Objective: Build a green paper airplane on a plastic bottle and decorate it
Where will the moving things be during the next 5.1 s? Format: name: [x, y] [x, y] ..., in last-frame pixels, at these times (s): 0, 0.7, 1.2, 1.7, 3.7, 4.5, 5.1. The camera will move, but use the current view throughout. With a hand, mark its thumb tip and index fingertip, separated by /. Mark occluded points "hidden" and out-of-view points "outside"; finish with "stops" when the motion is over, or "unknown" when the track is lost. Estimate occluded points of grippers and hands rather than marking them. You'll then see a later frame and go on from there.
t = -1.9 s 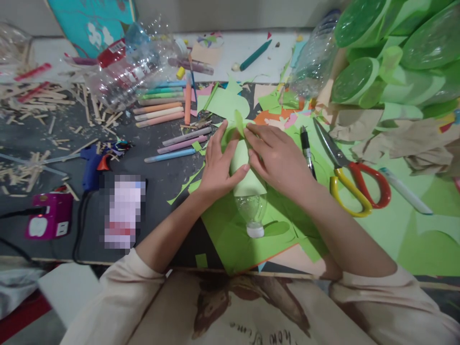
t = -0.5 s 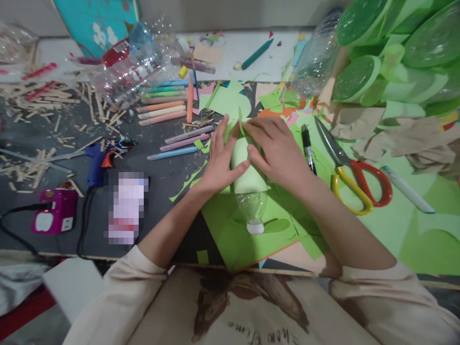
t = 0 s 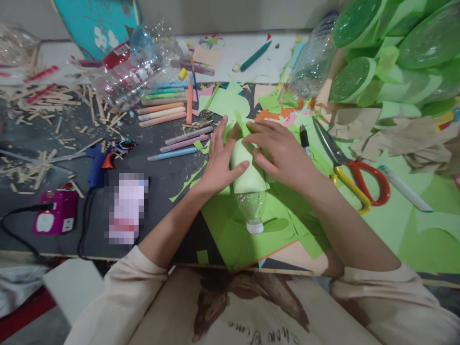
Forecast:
light green rounded paper wing: [229, 103] [229, 103] [226, 97] [155, 2] [321, 159] [305, 163] [300, 166]
blue hot glue gun: [98, 159] [98, 159] [98, 159] [98, 159] [93, 127] [207, 157] [210, 160]
left hand: [248, 168]/[240, 123] [222, 146]/[215, 157] [215, 110]/[203, 100] outside/[100, 2] [108, 147]/[104, 145] [207, 172]/[198, 152] [205, 177]/[199, 158]
right hand: [252, 150]/[236, 143] [244, 168]/[247, 124] [240, 147]/[252, 107] [270, 119]/[255, 123] [297, 157]/[291, 179] [280, 167]/[276, 189] [277, 173]/[277, 198]

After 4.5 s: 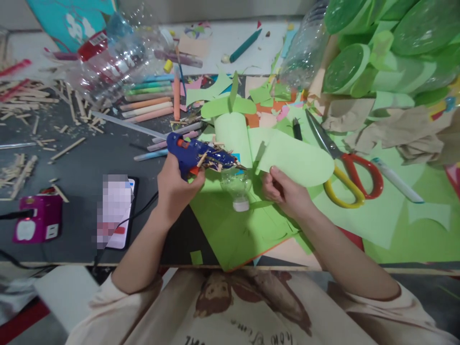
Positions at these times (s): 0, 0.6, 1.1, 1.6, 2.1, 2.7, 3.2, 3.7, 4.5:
light green rounded paper wing: [297, 159] [291, 162] [290, 163] [288, 165] [285, 169] [282, 175] [280, 177] [278, 178] [288, 171]
blue hot glue gun: [195, 155] [199, 159] [200, 159] [198, 158] [195, 156] [191, 153] [187, 150] [184, 148] [91, 155]
left hand: [198, 171]/[188, 150] [196, 176]/[189, 156] [196, 177]/[190, 154] [194, 175]/[187, 154] [193, 173]/[183, 150] [191, 171]/[178, 148] [189, 169]/[179, 150] [188, 167]/[178, 150] [117, 166]/[92, 173]
right hand: [270, 164]/[269, 186] [267, 170]/[270, 195] [267, 170]/[269, 196] [264, 173]/[274, 202] [261, 177]/[275, 204] [258, 183]/[275, 208] [256, 184]/[274, 209] [256, 187]/[275, 210] [269, 186]/[284, 204]

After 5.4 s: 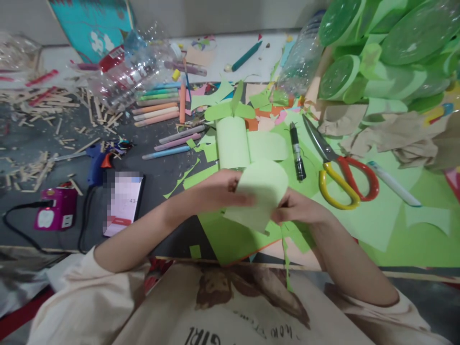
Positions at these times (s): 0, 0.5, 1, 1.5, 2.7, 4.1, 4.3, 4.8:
plastic bottle airplane body wrapped in green paper: [234, 152] [234, 152] [230, 154] [233, 163] [237, 167] stops
light green rounded paper wing: [257, 195] [174, 149] [185, 154] [183, 156] [192, 162] [195, 164] stops
left hand: [254, 203]/[255, 200] [187, 149]/[178, 150] [197, 155]/[190, 155] [191, 157]/[190, 155] [201, 163]/[197, 153] [205, 166]/[198, 154] [205, 166]/[198, 153] [206, 167]/[200, 157]
right hand: [264, 218]/[272, 220] [264, 169]/[261, 167] [257, 152]/[260, 169] [252, 166]/[259, 178] [256, 166]/[256, 175] stops

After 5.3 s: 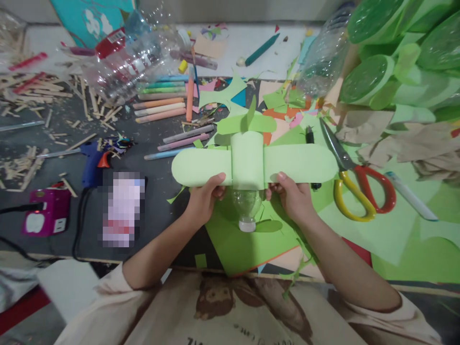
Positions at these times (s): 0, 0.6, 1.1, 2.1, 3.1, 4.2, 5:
plastic bottle airplane body wrapped in green paper: [247, 172] [247, 171] [247, 171] [248, 171] [246, 173] [306, 143] [298, 130]
light green rounded paper wing: [202, 167] [203, 167] [204, 166] [205, 164] [204, 167] [259, 157] [258, 153]
left hand: [228, 176]/[217, 184] [230, 176]/[219, 189] [230, 176]/[219, 191] [237, 181]/[223, 197] [232, 178]/[214, 189] [195, 255]/[201, 245] [215, 183]/[212, 175]
right hand: [276, 173]/[269, 194] [267, 170]/[268, 196] [266, 171]/[268, 198] [264, 171]/[268, 196] [262, 174]/[266, 198] [326, 138]/[330, 139] [312, 118]/[310, 117]

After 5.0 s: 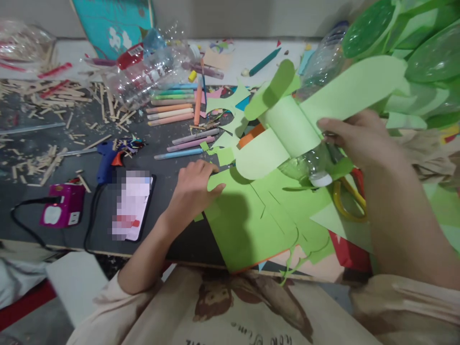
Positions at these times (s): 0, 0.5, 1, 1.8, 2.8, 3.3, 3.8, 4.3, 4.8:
plastic bottle airplane body wrapped in green paper: [298, 134] [270, 134] [270, 134] [270, 134] [278, 116] [273, 116] [277, 118] stops
light green rounded paper wing: [260, 155] [250, 163] [250, 163] [250, 163] [262, 152] [270, 146] [267, 150] [265, 154] [265, 154]
bright green paper sheet: [246, 217] [246, 217] [246, 217] [244, 215] [237, 189] [236, 189] [235, 189] [242, 189] [238, 191]
left hand: [218, 182]/[217, 175] [230, 178]/[230, 156] [236, 183]/[238, 180] [270, 196]/[263, 203] [211, 197]/[203, 207] unknown
right hand: [310, 124]/[309, 123] [312, 158]/[305, 160] [294, 205]/[286, 202] [277, 204]/[271, 204] [287, 158]/[275, 151] [284, 148]/[277, 116] [260, 162]/[256, 142] [278, 176]/[290, 187] [346, 186]/[344, 183]

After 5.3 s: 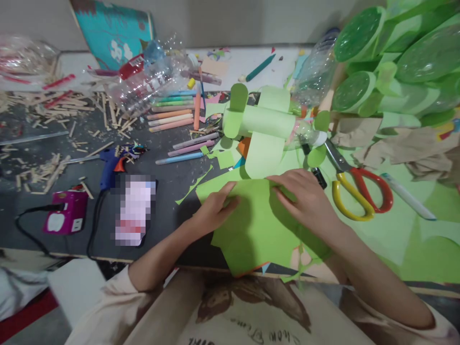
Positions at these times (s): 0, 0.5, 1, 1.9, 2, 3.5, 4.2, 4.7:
bright green paper sheet: [255, 216] [258, 223] [254, 225] stops
left hand: [239, 197]/[241, 187] [249, 226]/[256, 216] [243, 217]/[249, 202] [246, 216]/[241, 193] stops
right hand: [273, 188]/[262, 181] [268, 190]/[255, 188] [256, 203]/[248, 193] [252, 212]/[248, 195] [253, 212]/[247, 195] [251, 211]/[239, 204] stops

